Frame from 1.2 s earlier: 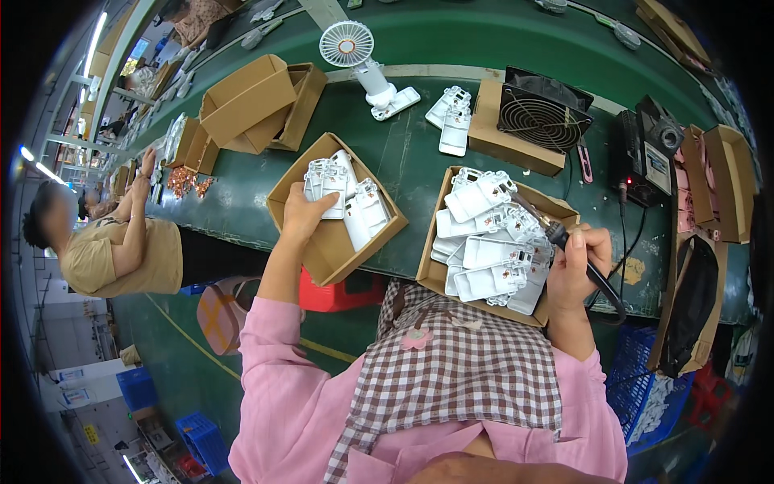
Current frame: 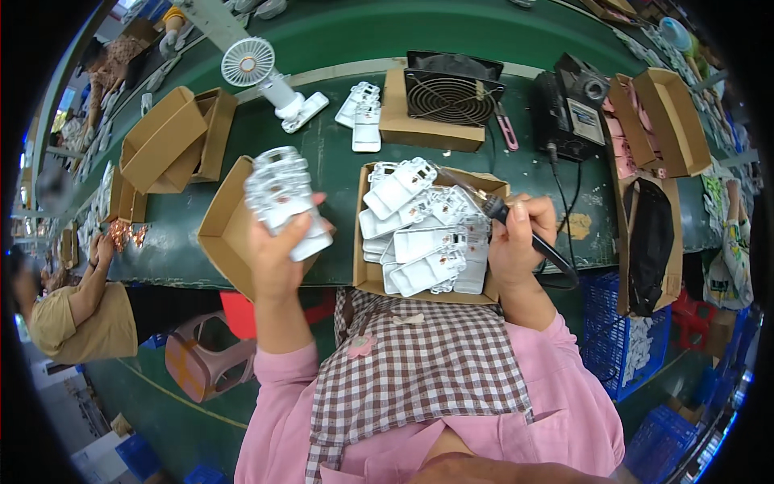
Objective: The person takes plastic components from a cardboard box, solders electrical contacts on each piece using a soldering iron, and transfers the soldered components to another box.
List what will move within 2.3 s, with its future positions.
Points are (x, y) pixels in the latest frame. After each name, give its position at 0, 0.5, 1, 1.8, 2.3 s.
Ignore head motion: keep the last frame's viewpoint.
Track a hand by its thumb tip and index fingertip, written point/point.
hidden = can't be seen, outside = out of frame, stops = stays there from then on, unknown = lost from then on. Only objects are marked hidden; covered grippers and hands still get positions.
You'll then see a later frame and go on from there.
stack of white plastic housings: (287, 201) (445, 216) (396, 171) stops
black-handled soldering iron: (498, 211) (531, 203) (509, 215) (477, 208) (476, 209)
left hand: (305, 218)/(292, 181) (448, 244)/(448, 195) (416, 186)/(400, 154) stops
right hand: (514, 206)/(516, 214) (551, 214)/(548, 208) (527, 221)/(528, 222) (490, 207)/(495, 214) (489, 206)/(494, 213)

